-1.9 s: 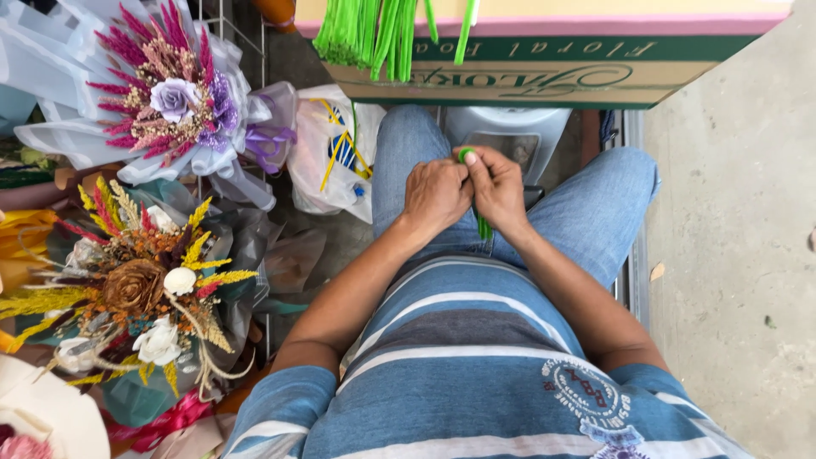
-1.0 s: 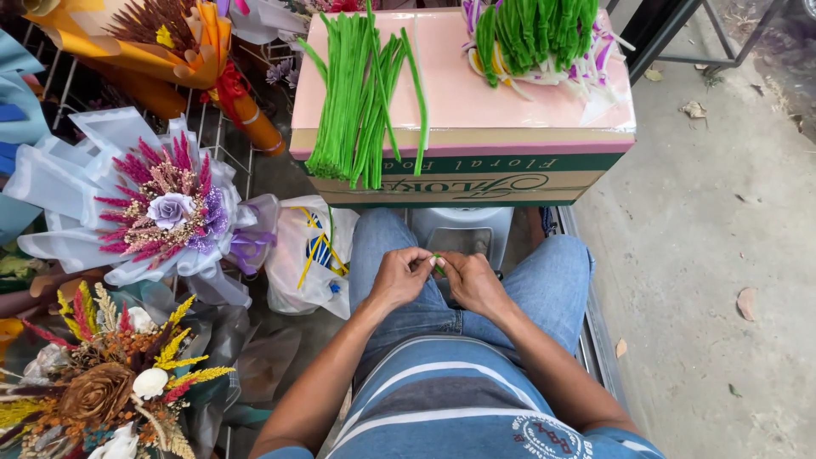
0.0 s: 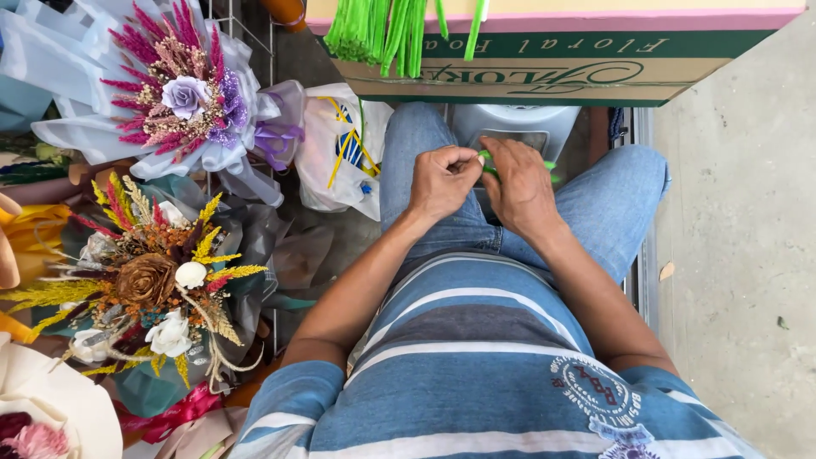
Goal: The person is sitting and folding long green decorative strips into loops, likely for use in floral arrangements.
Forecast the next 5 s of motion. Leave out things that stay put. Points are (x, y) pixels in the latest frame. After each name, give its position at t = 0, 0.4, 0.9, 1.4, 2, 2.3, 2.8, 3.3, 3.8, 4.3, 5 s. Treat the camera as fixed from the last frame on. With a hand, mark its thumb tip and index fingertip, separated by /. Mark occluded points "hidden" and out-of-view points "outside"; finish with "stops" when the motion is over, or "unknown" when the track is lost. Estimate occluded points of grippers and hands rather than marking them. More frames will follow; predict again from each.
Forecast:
folded green pipe-cleaner strips: (490, 162) (486, 176) (493, 191) (495, 170) (499, 180) (510, 181) (501, 163) (483, 164) (494, 170) (502, 180) (507, 174)
left hand: (476, 164)/(480, 164) (479, 172)/(476, 176) (487, 178)/(475, 193) (488, 165)/(486, 164) (484, 163)/(486, 162) (486, 167)/(487, 167) (483, 162)/(485, 155) (464, 146)/(460, 141) (481, 162)/(481, 160) (494, 177)/(496, 177) (488, 202)/(487, 186)
right hand: (481, 175)/(483, 140) (488, 182)/(495, 189) (496, 192)/(488, 205) (500, 161)/(499, 155) (496, 171)/(501, 164) (499, 172)/(505, 155) (542, 141)/(535, 135) (523, 207)/(514, 201) (504, 179)/(496, 172) (514, 171)/(526, 138) (589, 178)/(571, 155)

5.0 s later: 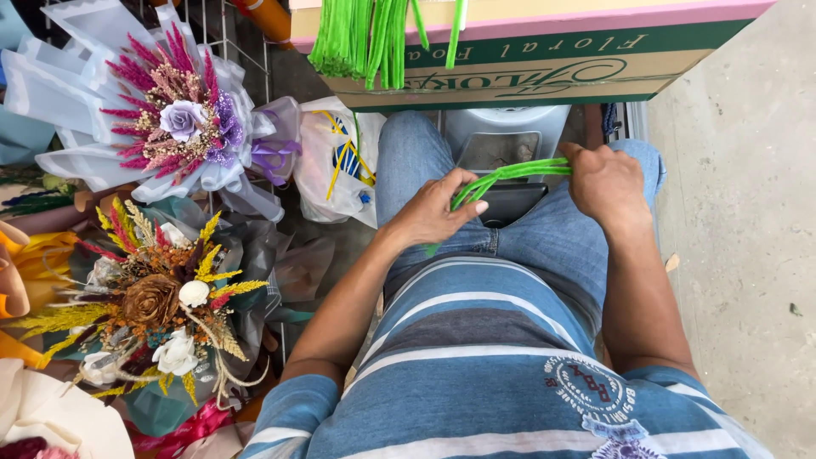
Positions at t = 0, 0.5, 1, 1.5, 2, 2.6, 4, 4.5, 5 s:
folded green pipe-cleaner strips: (500, 175) (507, 155) (479, 130) (519, 153) (496, 151) (507, 148) (535, 138) (506, 153) (485, 171)
left hand: (481, 204)/(479, 188) (481, 177)/(488, 172) (466, 157)/(473, 159) (491, 179)/(495, 170) (475, 166)/(482, 162) (480, 166)/(489, 161) (505, 166)/(515, 160) (496, 170)/(509, 163) (491, 172)/(503, 173)
right hand: (582, 174)/(563, 153) (572, 149)/(583, 134) (528, 170)/(535, 155) (507, 150)/(501, 163) (498, 163)/(496, 163) (509, 153)/(514, 147) (521, 154)/(525, 164) (516, 147)/(521, 169) (508, 163)/(502, 167)

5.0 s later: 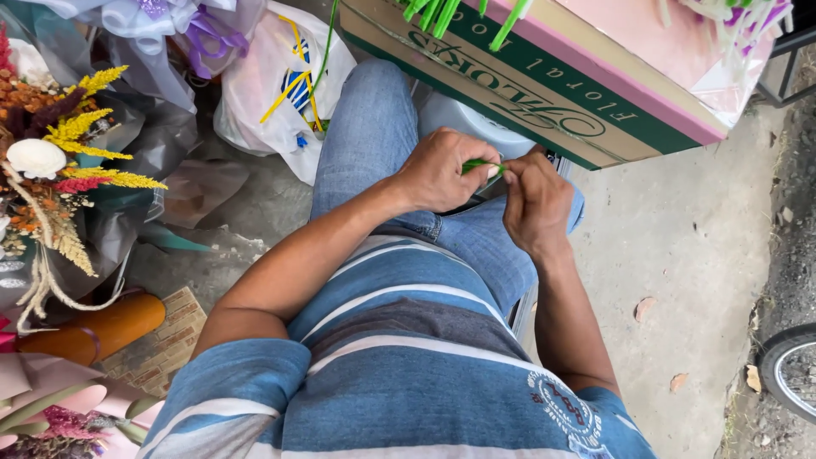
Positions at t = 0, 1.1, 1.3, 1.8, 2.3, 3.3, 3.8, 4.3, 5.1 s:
folded green pipe-cleaner strips: (485, 166) (475, 162) (481, 167) (481, 182) (490, 164) (490, 169) (474, 165) (472, 170) (478, 140)
left hand: (492, 170)/(503, 175) (492, 165)/(500, 166) (492, 169)/(498, 159) (486, 161)/(488, 171) (487, 167)/(495, 167) (498, 168)/(491, 189) (497, 133)/(501, 138) (496, 119)/(494, 124) (495, 103)/(496, 108)
right hand: (508, 168)/(499, 170) (500, 166)/(497, 155) (501, 165)/(499, 164) (496, 158)/(494, 159) (508, 150)/(503, 156) (495, 140)/(485, 144) (497, 150)/(484, 146) (482, 147)/(467, 150) (471, 154)/(455, 159)

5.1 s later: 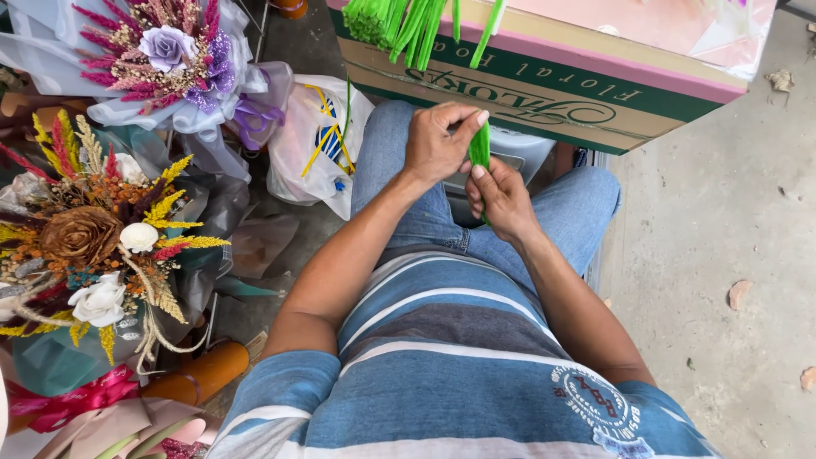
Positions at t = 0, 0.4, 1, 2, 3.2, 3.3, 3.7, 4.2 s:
folded green pipe-cleaner strips: (479, 150) (492, 130) (494, 146) (484, 126) (481, 126) (485, 122) (495, 131) (479, 153)
left hand: (486, 115)/(488, 119) (506, 138)/(507, 126) (508, 125)/(515, 135) (498, 132)/(499, 162) (511, 151)/(517, 166) (512, 161)/(524, 171) (501, 174)/(525, 177) (472, 97)/(489, 130)
right hand: (477, 165)/(464, 172) (487, 165)/(474, 180) (494, 170)/(480, 187) (489, 180)/(471, 191) (498, 173)/(490, 181) (497, 175)/(483, 182) (493, 187)/(486, 202) (487, 194)/(475, 209)

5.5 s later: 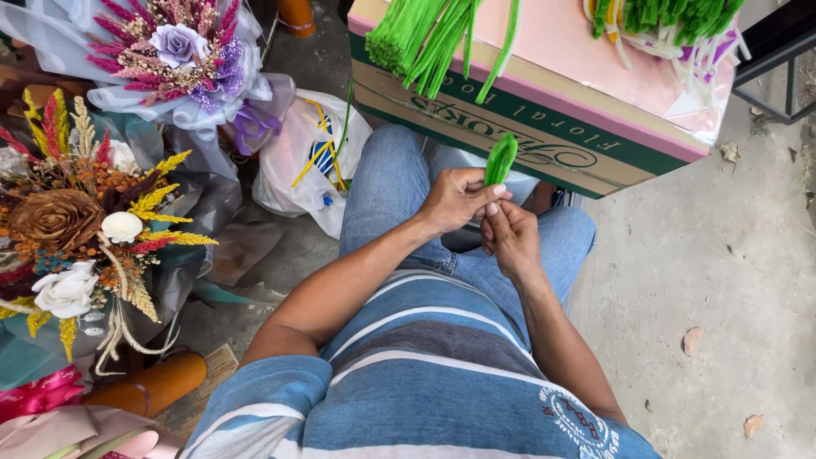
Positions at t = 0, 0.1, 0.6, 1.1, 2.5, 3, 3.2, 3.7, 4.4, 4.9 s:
folded green pipe-cleaner strips: (500, 163) (489, 177) (493, 175) (485, 196) (481, 189) (494, 189) (488, 198) (479, 195) (487, 188) (486, 181)
left hand: (507, 186)/(506, 191) (499, 166)/(500, 167) (488, 144)/(494, 139) (498, 156)/(502, 155) (492, 156)/(496, 151) (491, 164)/(498, 159) (495, 167)/(500, 158) (485, 184)/(491, 179) (498, 165)/(493, 155) (500, 158)/(493, 151)
right hand: (490, 203)/(478, 218) (487, 208)/(473, 220) (490, 206)/(475, 216) (508, 171)/(507, 165) (495, 169)/(492, 165) (506, 162)/(504, 159) (506, 162)/(504, 159) (498, 166)/(500, 169) (504, 163)/(495, 160) (482, 181)/(469, 190)

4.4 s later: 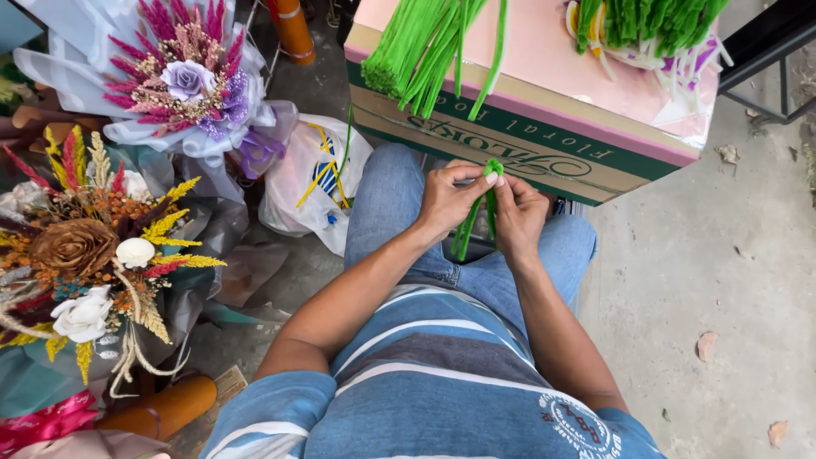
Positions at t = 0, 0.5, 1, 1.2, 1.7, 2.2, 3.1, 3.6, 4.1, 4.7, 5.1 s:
folded green pipe-cleaner strips: (485, 201) (483, 194) (486, 176) (479, 168) (472, 187) (484, 181) (484, 182) (494, 175) (491, 178) (501, 170) (475, 169)
left hand: (493, 178)/(488, 169) (495, 172)/(488, 165) (503, 181)/(504, 190) (490, 171)/(496, 198) (474, 143)/(484, 180) (498, 195)/(511, 213) (495, 157)/(505, 162) (503, 202)/(484, 226) (502, 204)/(494, 219) (496, 188)/(493, 187) (500, 202)/(508, 204)
right hand: (499, 176)/(490, 174) (479, 194)/(467, 204) (482, 199)/(472, 215) (481, 206)/(469, 227) (478, 214)/(464, 238) (482, 214)/(470, 239) (487, 214)/(470, 236) (491, 213)/(473, 230) (488, 214)/(472, 231) (499, 208)/(483, 223) (490, 212)/(481, 228)

